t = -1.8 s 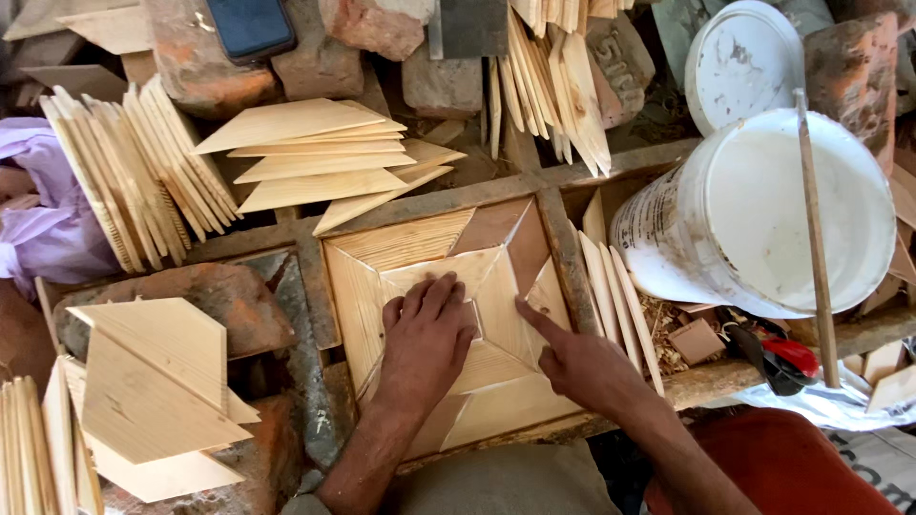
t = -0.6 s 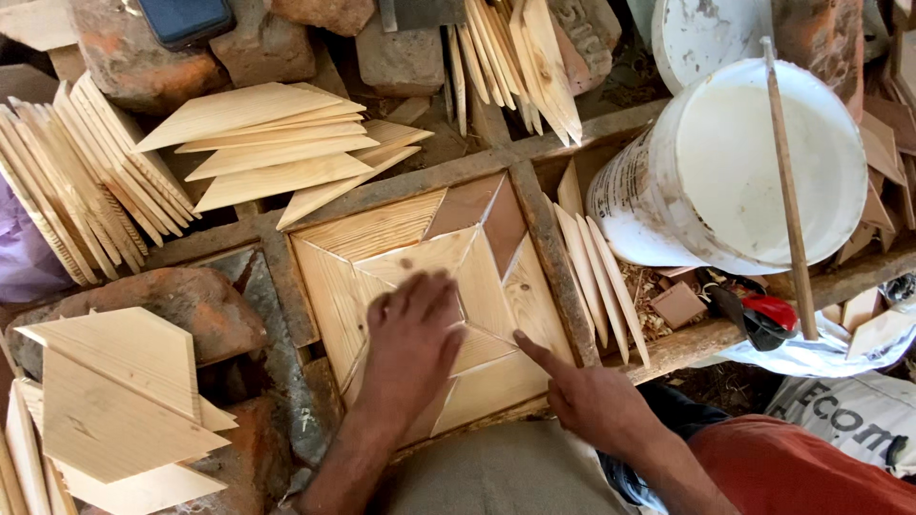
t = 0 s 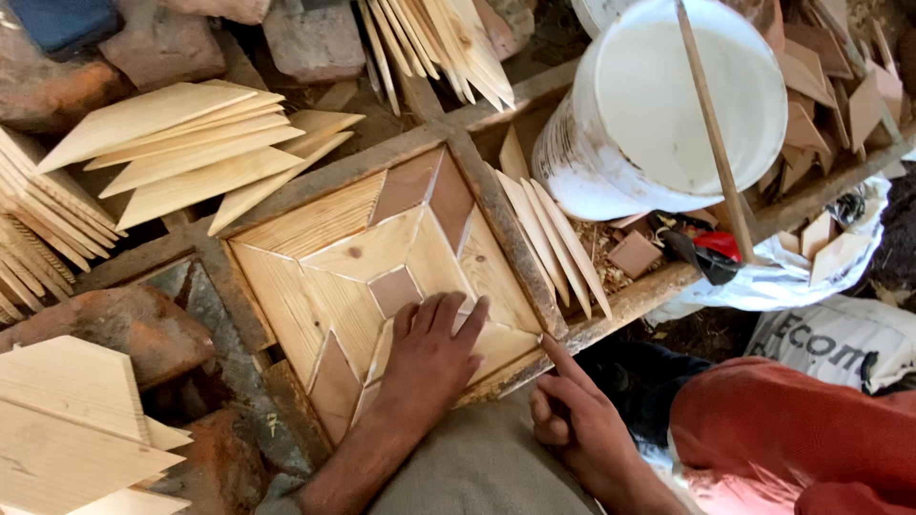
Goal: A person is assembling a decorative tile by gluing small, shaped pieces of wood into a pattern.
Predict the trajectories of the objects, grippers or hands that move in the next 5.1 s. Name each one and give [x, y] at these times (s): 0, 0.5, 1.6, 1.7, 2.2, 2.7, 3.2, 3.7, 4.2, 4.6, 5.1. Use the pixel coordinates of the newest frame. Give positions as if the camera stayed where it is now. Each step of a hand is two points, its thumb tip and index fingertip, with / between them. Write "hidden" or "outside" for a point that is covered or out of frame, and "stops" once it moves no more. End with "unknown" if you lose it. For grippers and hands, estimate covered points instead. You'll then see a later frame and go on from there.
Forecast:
left hand: [476, 361]/[484, 301] [462, 340]/[487, 289] [388, 418]/[399, 394] [388, 427]/[394, 402] [380, 418]/[385, 395] [374, 413]/[379, 393] [379, 414]/[384, 395] [377, 415]/[383, 393] [371, 410]/[374, 389] [368, 410]/[371, 389] [359, 409]/[365, 391]
right hand: [539, 381]/[536, 329] [455, 369]/[523, 328] [491, 317]/[434, 299] [516, 325]/[453, 310] [461, 304]/[427, 271] [466, 303]/[439, 299] [519, 362]/[468, 305] [469, 270]/[455, 227] [391, 319]/[386, 277] [342, 268]/[394, 204] [285, 290]/[295, 239]

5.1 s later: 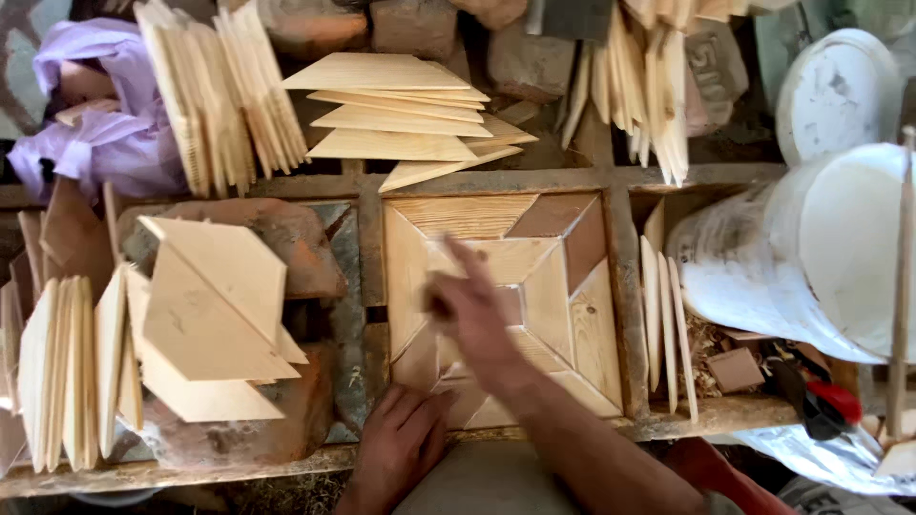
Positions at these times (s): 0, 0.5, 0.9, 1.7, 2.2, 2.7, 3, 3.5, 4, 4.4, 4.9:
left hand: [440, 410]/[452, 396] [447, 419]/[459, 398] [447, 416]/[459, 397] [444, 416]/[455, 401] [445, 416]/[454, 399] [446, 416]/[453, 398] [447, 417]/[456, 398] [438, 414]/[450, 396] [397, 373]/[388, 330] [386, 355]/[381, 316] [386, 344]/[387, 310]
right hand: [432, 278]/[447, 234] [493, 295]/[496, 250] [519, 240]/[536, 203] [426, 250]/[395, 214] [464, 244]/[439, 254] [451, 257]/[399, 209] [435, 246]/[387, 213] [438, 319]/[425, 259] [438, 341]/[424, 277] [456, 429]/[434, 370] [387, 449]/[393, 411]

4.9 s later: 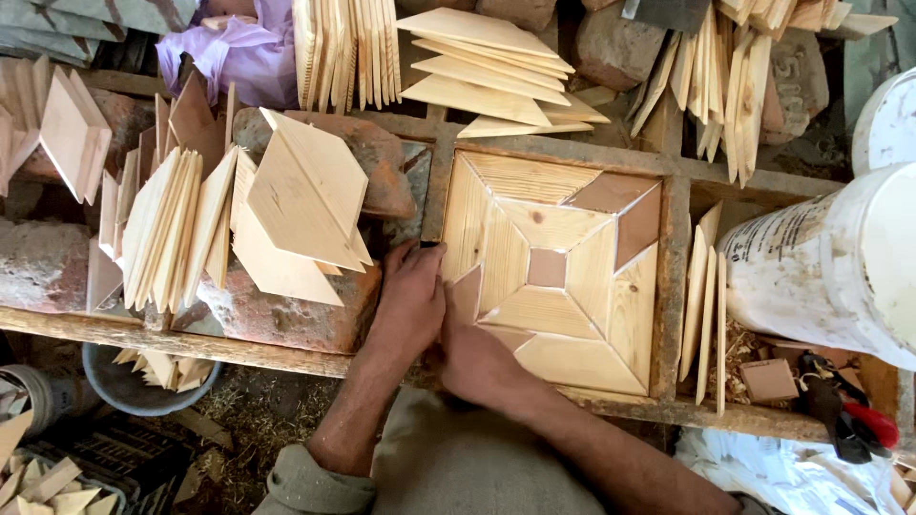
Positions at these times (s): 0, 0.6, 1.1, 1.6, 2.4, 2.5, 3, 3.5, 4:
right hand: [431, 357]/[438, 332] [527, 241]/[500, 210] [533, 322]/[520, 272] [517, 347]/[498, 309] [507, 342]/[546, 291] [525, 331]/[530, 288] [567, 315]/[579, 249] [511, 304]/[545, 255] [577, 329]/[561, 274]

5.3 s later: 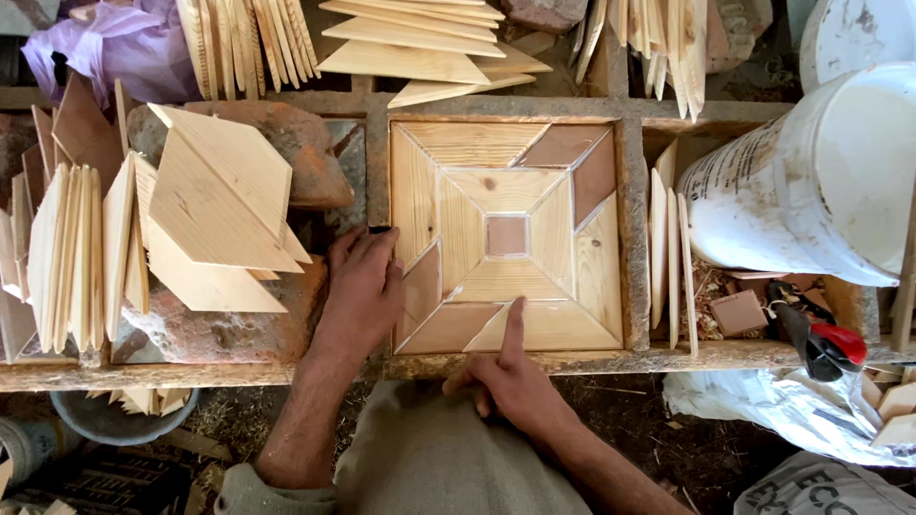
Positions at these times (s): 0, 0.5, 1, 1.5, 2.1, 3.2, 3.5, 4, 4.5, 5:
left hand: [393, 263]/[396, 234] [395, 264]/[396, 231] [395, 339]/[412, 296] [467, 387]/[481, 354] [431, 385]/[440, 359] [348, 370]/[367, 357] [346, 372]/[368, 362] [350, 372]/[370, 361] [389, 362]/[397, 343] [397, 351]/[405, 336]
right hand: [470, 367]/[523, 299] [424, 387]/[428, 309] [452, 325]/[441, 271] [512, 374]/[495, 312] [475, 395]/[489, 316] [390, 419]/[411, 331] [454, 383]/[429, 327] [482, 362]/[423, 331] [508, 338]/[491, 260] [507, 330]/[452, 284]

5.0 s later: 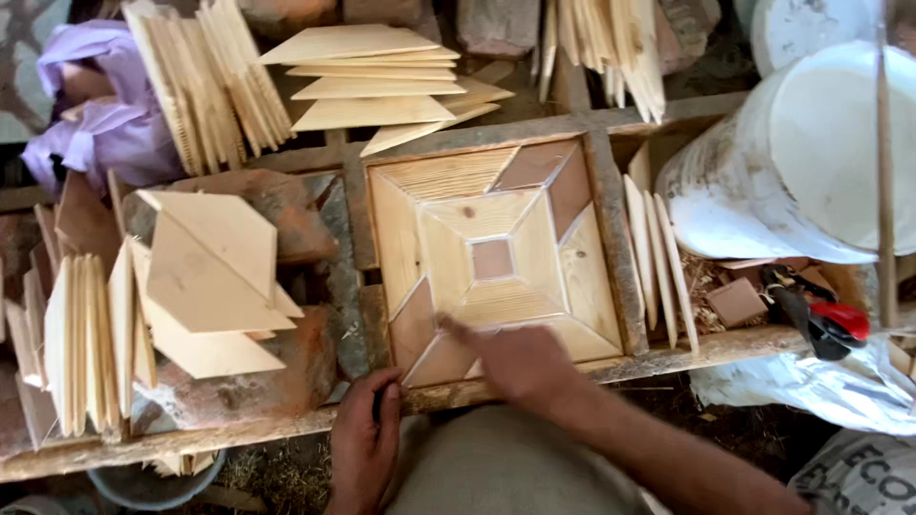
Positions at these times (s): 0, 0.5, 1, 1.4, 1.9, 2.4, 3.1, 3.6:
left hand: [391, 391]/[399, 374] [466, 273]/[474, 247] [518, 221]/[506, 174] [518, 235]/[509, 173] [469, 216]/[481, 160] [462, 191]/[483, 148] [464, 193]/[482, 156] [544, 233]/[529, 178]
right hand: [497, 354]/[438, 316] [568, 283]/[539, 220] [557, 248]/[572, 205] [586, 284]/[584, 201] [492, 195]/[514, 150] [452, 238]/[463, 196] [572, 221]/[575, 216] [587, 308]/[586, 254]

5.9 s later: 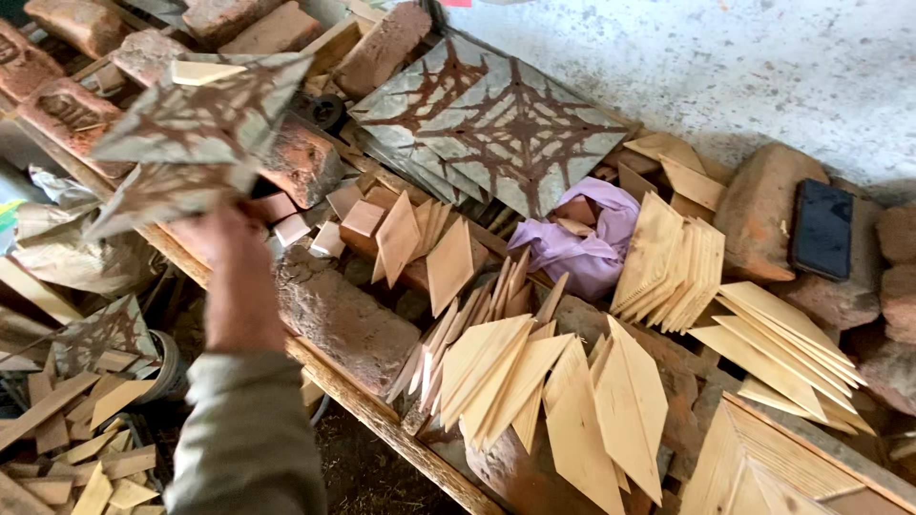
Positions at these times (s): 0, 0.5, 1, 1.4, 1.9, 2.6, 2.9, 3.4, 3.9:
square grey metal sheet with rust pattern: [175, 189] [137, 249] outside outside outside outside outside outside outside
left hand: [247, 184]/[212, 184] outside outside outside outside outside/[823, 493] outside/[801, 479] stops

